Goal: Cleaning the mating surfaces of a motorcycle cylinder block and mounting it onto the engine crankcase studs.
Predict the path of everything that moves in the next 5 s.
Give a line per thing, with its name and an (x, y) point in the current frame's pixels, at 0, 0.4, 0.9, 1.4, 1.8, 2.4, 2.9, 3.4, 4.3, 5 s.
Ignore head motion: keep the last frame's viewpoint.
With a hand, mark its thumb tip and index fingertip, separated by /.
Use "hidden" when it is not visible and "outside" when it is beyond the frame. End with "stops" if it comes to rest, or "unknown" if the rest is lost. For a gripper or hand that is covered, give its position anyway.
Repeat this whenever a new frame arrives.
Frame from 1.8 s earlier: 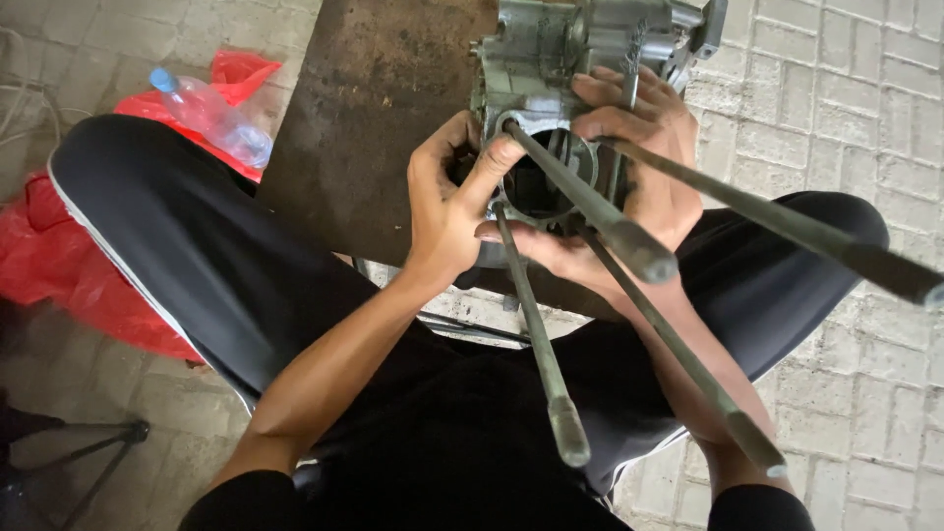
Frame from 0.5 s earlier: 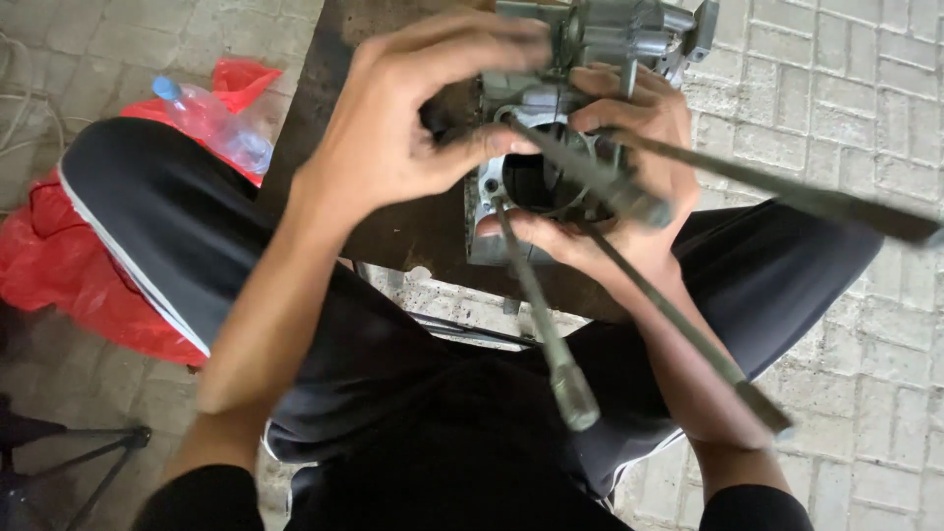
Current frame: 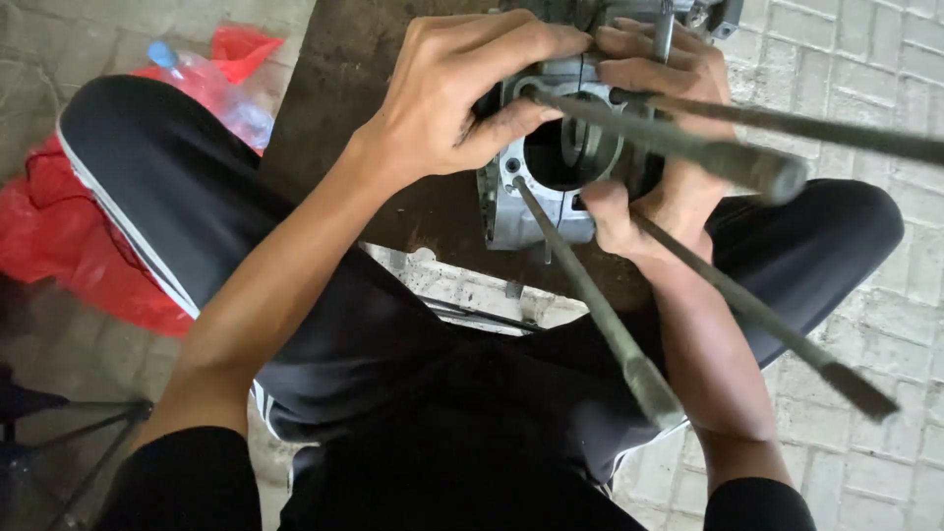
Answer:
metal engine crankcase with four long studs: (578, 103) (576, 98) (592, 101) (595, 107) (579, 113) (580, 113) (588, 111) (582, 116) (570, 125) (566, 126)
left hand: (551, 111)/(580, 49) (539, 103)/(572, 43) (556, 102)/(585, 41) (557, 108)/(589, 45) (530, 127)/(575, 59) (531, 135)/(582, 59) (545, 125)/(585, 47) (540, 136)/(575, 67) (531, 145)/(568, 73) (527, 146)/(565, 73)
right hand: (592, 199)/(607, 75) (587, 148)/(604, 80) (607, 155)/(619, 87) (601, 165)/(611, 109) (585, 162)/(600, 96) (587, 161)/(605, 66) (589, 186)/(608, 77) (595, 163)/(601, 70) (567, 180)/(588, 96) (580, 174)/(585, 89)

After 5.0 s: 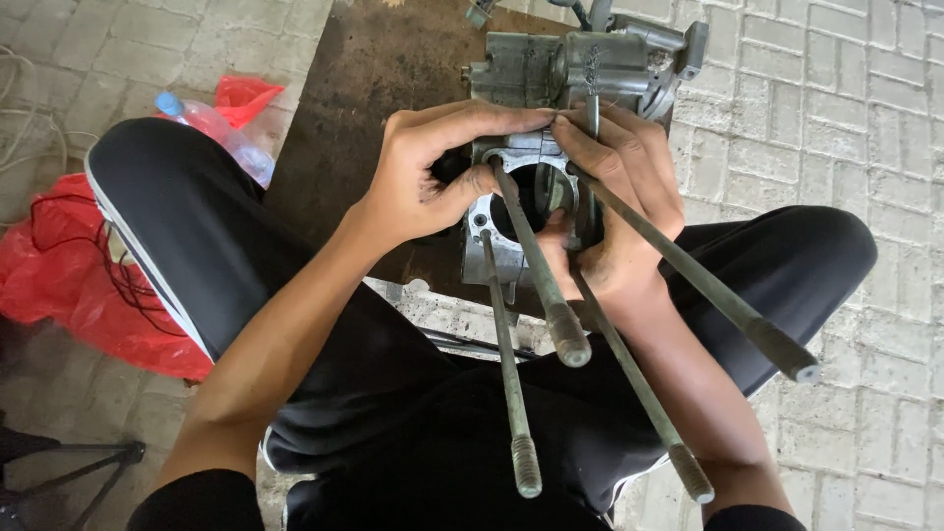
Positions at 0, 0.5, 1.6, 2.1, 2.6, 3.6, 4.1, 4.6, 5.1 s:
left hand: (504, 185)/(538, 119) (507, 195)/(534, 121) (493, 204)/(545, 117) (492, 189)/(543, 116) (489, 186)/(542, 118) (491, 178)/(539, 115) (491, 178)/(540, 116) (487, 178)/(540, 114) (501, 179)/(515, 95)

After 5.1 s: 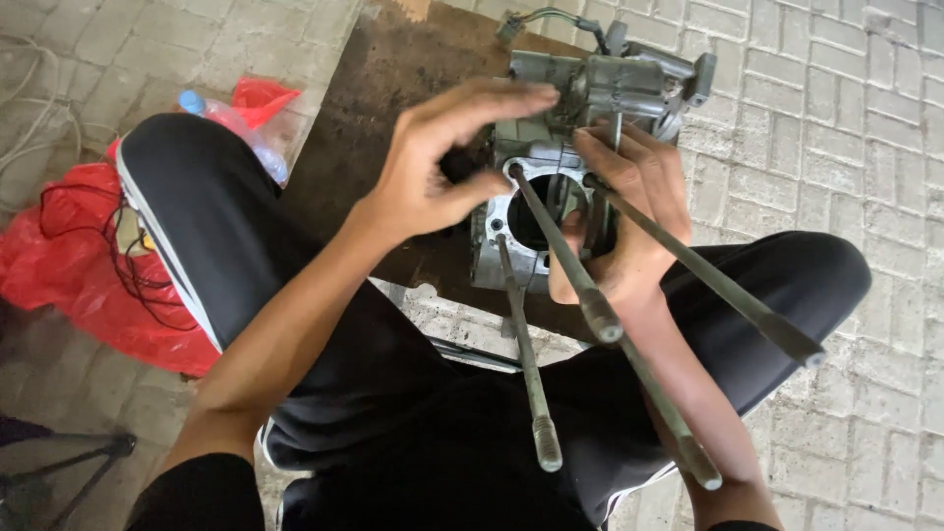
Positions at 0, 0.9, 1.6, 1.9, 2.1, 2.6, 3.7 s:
metal engine crankcase with four long studs: (559, 174) (564, 167) (567, 149) stops
left hand: (522, 186)/(539, 107) (498, 127)/(520, 107) (485, 228)/(511, 205) (484, 257)/(502, 218) (485, 262)/(496, 225) (472, 249)/(495, 236) (418, 79)/(407, 122)
right hand: (572, 207)/(577, 145) (584, 194)/(583, 131) (586, 185)/(590, 109) (590, 183)/(590, 114) (588, 189)/(589, 114) (586, 184)/(587, 111) (586, 181)/(587, 111)

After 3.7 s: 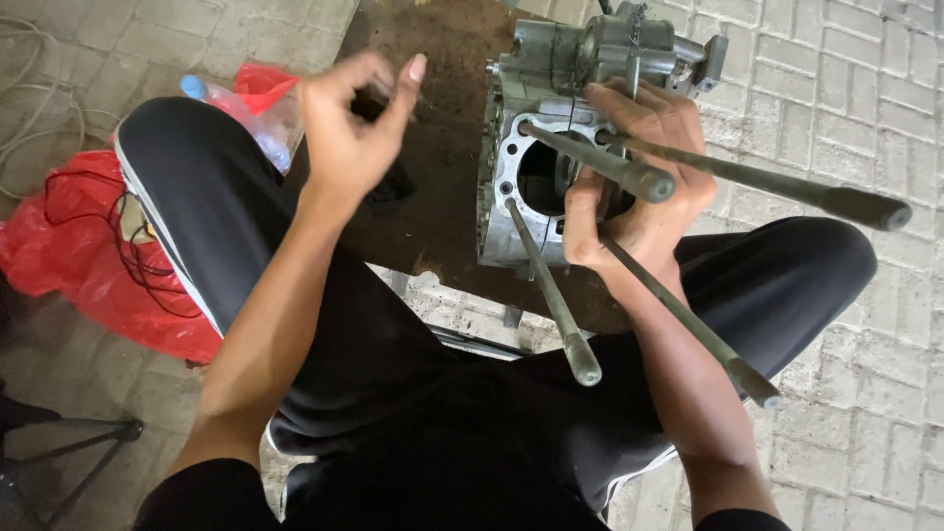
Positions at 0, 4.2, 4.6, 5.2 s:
metal engine crankcase with four long studs: (571, 133) hidden (568, 59) (576, 117)
thin metal cutter blade: hidden (410, 137) (398, 110) (444, 92)
left hand: (420, 65)/(408, 109) (412, 111)/(388, 120) (413, 52)/(408, 80) (464, 115)/(454, 90)

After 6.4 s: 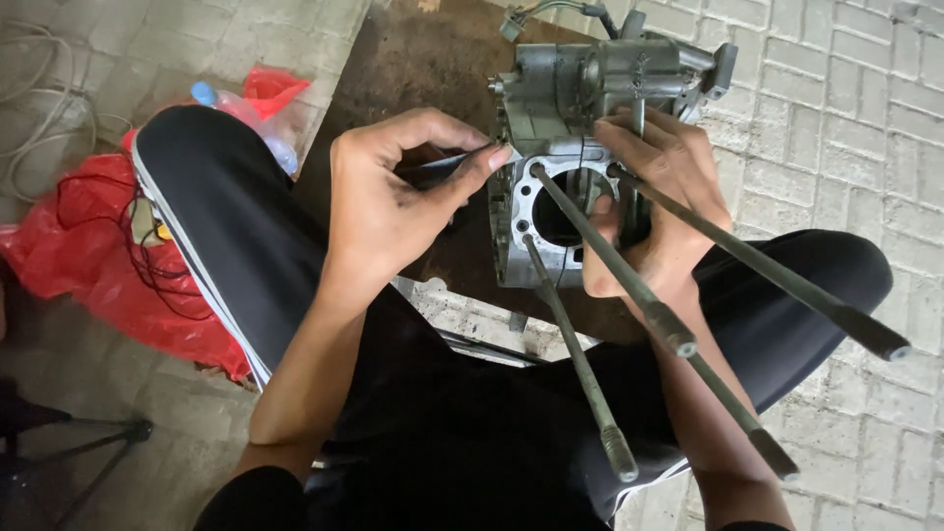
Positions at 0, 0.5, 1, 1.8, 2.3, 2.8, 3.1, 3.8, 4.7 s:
thin metal cutter blade: (463, 159) (467, 158) (468, 162) (465, 172) (466, 169) (464, 171) (462, 165) (466, 178) (467, 170)
left hand: (506, 156)/(487, 153) (511, 156)/(496, 152) (509, 161)/(494, 163) (510, 166)/(491, 174) (505, 161)/(484, 162) (500, 166)/(483, 168) (500, 162)/(483, 160) (505, 173)/(488, 178) (503, 168)/(490, 168)

